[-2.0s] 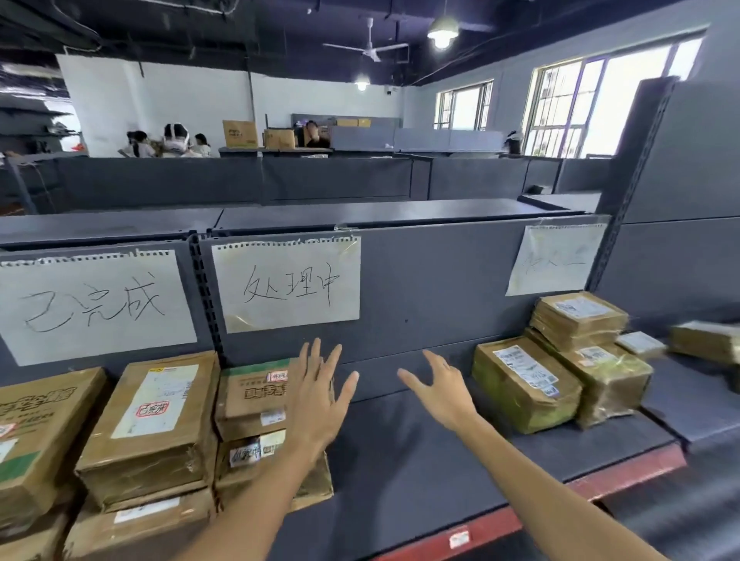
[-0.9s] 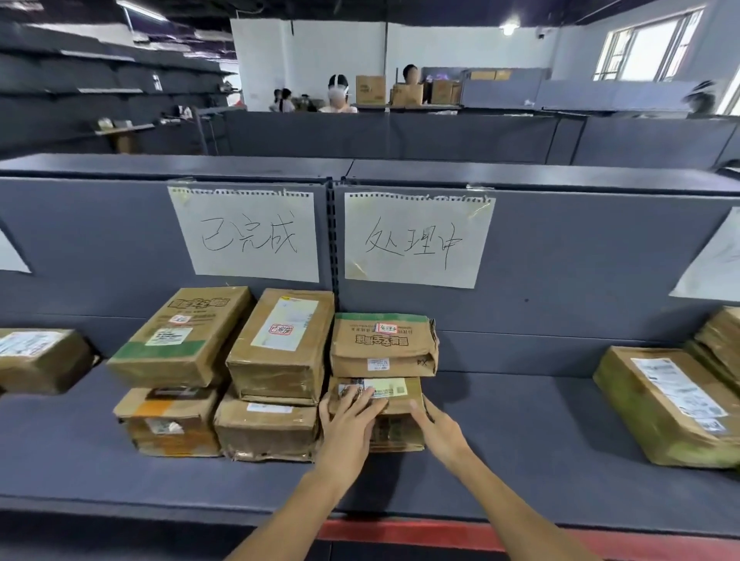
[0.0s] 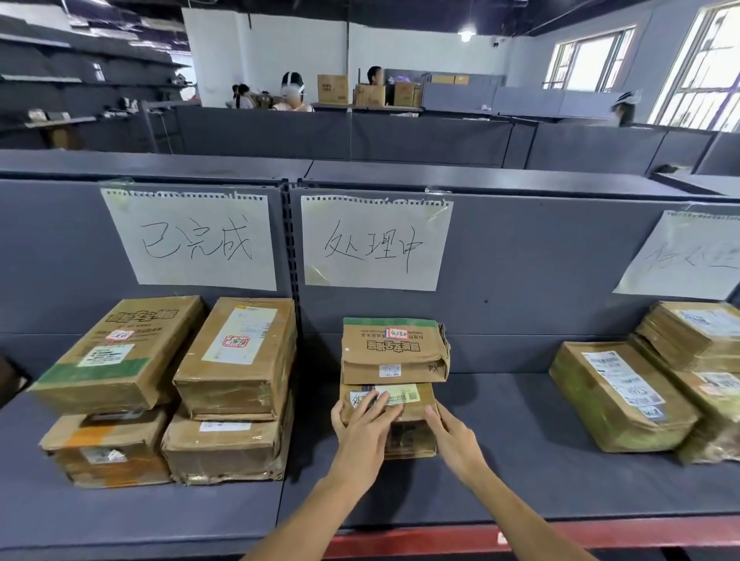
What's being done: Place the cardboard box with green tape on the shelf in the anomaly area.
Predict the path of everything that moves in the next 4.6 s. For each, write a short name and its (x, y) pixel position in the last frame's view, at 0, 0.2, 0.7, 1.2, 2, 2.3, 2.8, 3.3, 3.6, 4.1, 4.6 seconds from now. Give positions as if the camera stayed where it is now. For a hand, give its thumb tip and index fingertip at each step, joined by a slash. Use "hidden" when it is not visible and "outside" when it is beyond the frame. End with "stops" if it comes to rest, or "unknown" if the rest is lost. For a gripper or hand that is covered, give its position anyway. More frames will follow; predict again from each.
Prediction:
left hand: (388, 444)/(405, 416) (405, 430)/(403, 400) (361, 313)/(348, 288) (396, 298)/(375, 252) outside outside outside outside outside outside outside
right hand: (426, 405)/(420, 394) (424, 406)/(419, 399) (445, 327)/(468, 310) (458, 314)/(488, 284) outside outside outside outside outside outside outside

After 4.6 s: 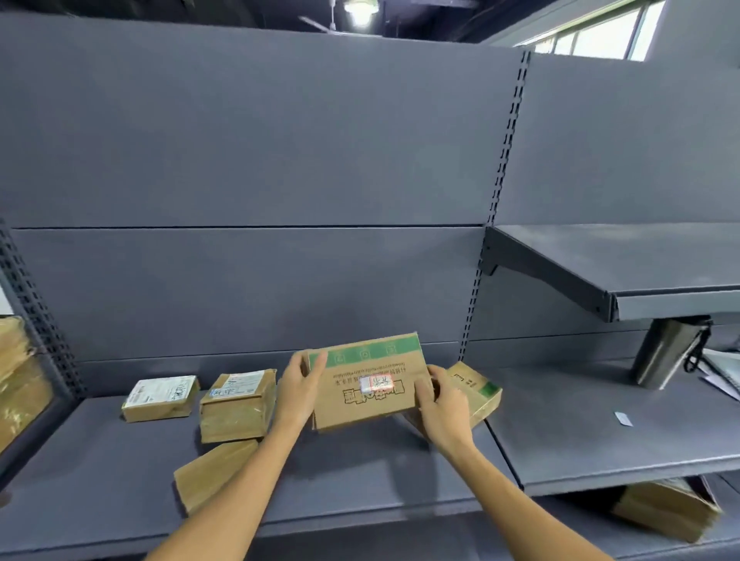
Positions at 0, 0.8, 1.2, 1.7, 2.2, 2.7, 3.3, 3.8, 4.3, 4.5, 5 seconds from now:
flat cardboard box with green tape: (367, 381) (383, 299) (395, 331) (395, 299) (403, 298) (391, 304) outside hidden hidden hidden hidden
left hand: (322, 351)/(320, 359) (331, 296)/(331, 309) (360, 292)/(342, 277) (337, 290)/(329, 270) (338, 265)/(344, 244) (321, 270)/(338, 263) outside unknown
right hand: (423, 380)/(418, 372) (409, 313)/(430, 300) (423, 302)/(410, 285) (429, 304)/(444, 287) (453, 279)/(463, 251) (435, 309)/(440, 277) (114, 402)/(118, 350) unknown

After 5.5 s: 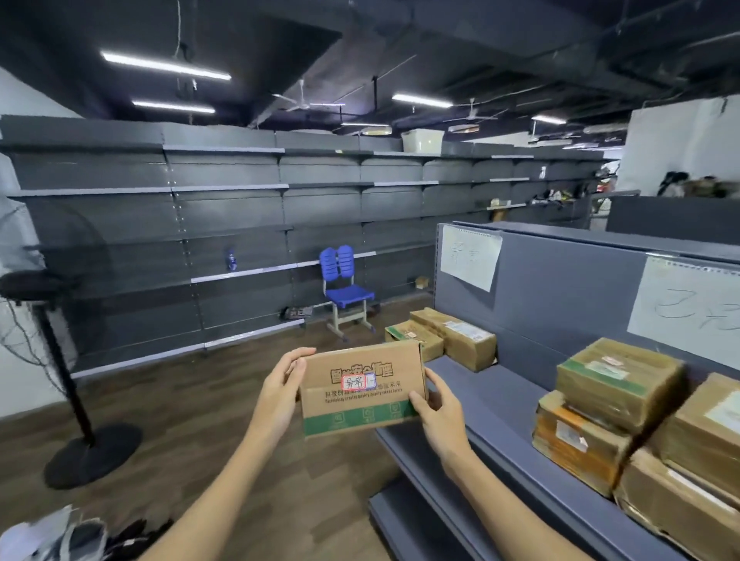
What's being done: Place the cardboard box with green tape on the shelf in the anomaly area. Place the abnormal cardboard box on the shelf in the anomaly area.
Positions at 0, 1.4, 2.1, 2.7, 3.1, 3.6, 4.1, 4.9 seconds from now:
flat cardboard box with green tape: (363, 387) (401, 263) (402, 279) (398, 305) (394, 301) (394, 301) hidden hidden
left hand: (302, 360)/(318, 354) (403, 260)/(410, 257) (409, 284)/(414, 280) (404, 311)/(410, 315) (407, 302)/(410, 299) (468, 289)/(482, 278) (737, 471)/outside unknown
right hand: (412, 391)/(419, 367) (442, 296)/(453, 288) (434, 310)/(446, 308) (424, 332)/(424, 341) (423, 323)/(442, 338) (469, 327)/(520, 343) outside unknown

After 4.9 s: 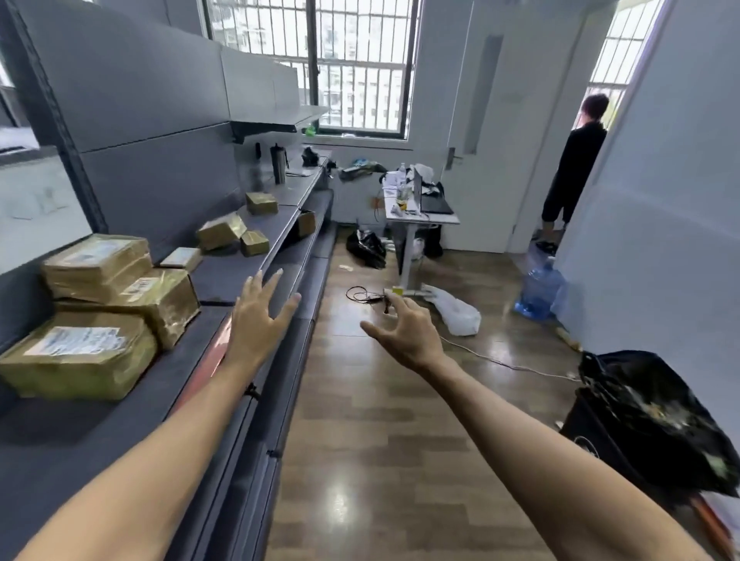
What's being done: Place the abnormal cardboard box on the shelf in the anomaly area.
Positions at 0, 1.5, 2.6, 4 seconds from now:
small taped cardboard box with white label and blue-edged sticker: (221, 231) (221, 231) (225, 229) (233, 153)
left hand: (297, 296)/(278, 272) (278, 193)/(265, 189) (214, 226)/(215, 232) (235, 135)/(222, 129)
right hand: (363, 324)/(386, 295) (315, 199)/(320, 193) (242, 208)/(235, 223) (251, 162)/(239, 154)

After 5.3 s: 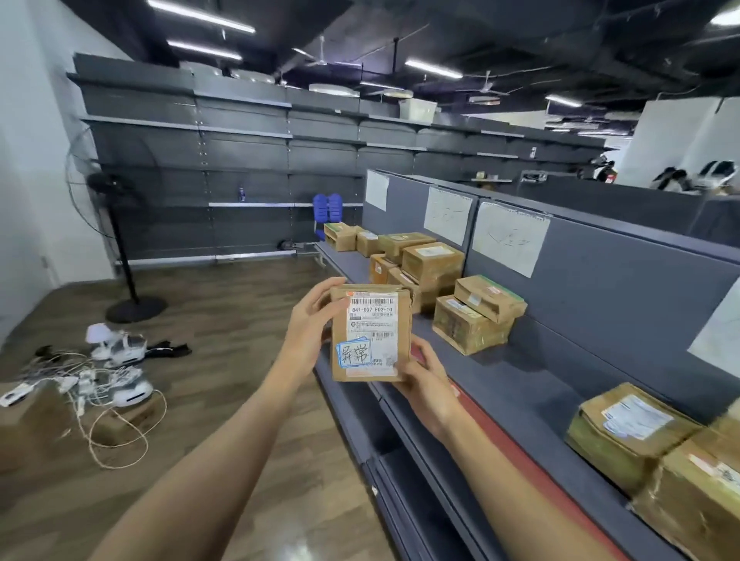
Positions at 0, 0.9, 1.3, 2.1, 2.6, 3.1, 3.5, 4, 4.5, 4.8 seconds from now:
small taped cardboard box with white label and blue-edged sticker: (370, 333) (308, 227) (302, 211) (332, 200) (341, 197) (343, 196) (345, 215) (343, 230) (343, 237) (344, 238)
left hand: (348, 302)/(348, 283) (295, 210)/(296, 206) (292, 197)/(294, 195) (332, 193)/(335, 190) (351, 195)/(357, 194) (353, 193)/(358, 191) (356, 211)/(357, 215) (355, 227)/(363, 229) (354, 235)/(364, 232) (355, 237)/(364, 232)
right hand: (395, 369)/(395, 341) (319, 238)/(324, 236) (310, 220)/(316, 221) (337, 211)/(343, 213) (347, 207)/(355, 213) (353, 210)/(358, 212) (353, 227)/(354, 231) (348, 240)/(345, 245) (350, 244)/(345, 250) (350, 244)/(349, 254)

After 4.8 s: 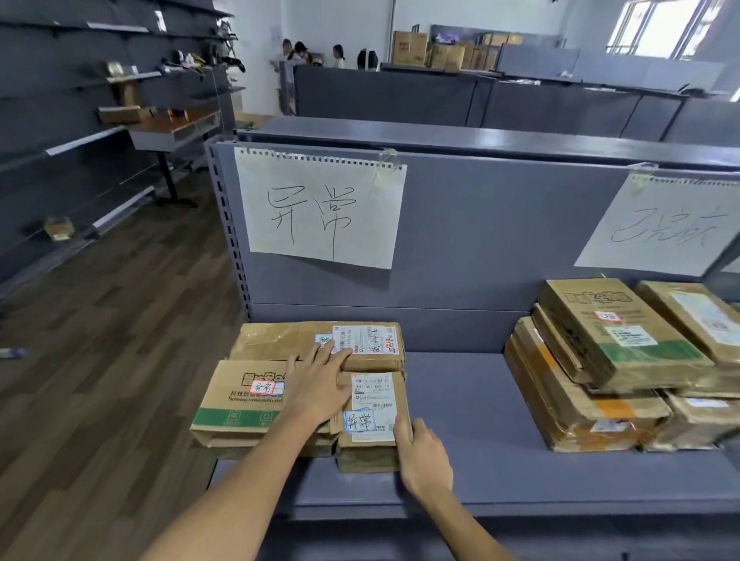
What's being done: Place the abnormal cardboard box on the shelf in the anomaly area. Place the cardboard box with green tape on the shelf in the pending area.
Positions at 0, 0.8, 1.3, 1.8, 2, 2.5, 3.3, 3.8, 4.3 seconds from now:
small taped cardboard box with white label and blue-edged sticker: (372, 419) (375, 420) (465, 468) hidden hidden hidden hidden hidden hidden
left hand: (352, 376)/(349, 341) (363, 375)/(350, 340) (615, 338)/(574, 280) outside outside outside outside outside outside
right hand: (406, 417)/(405, 435) (403, 412)/(413, 431) (658, 399)/(666, 342) outside outside outside outside outside outside

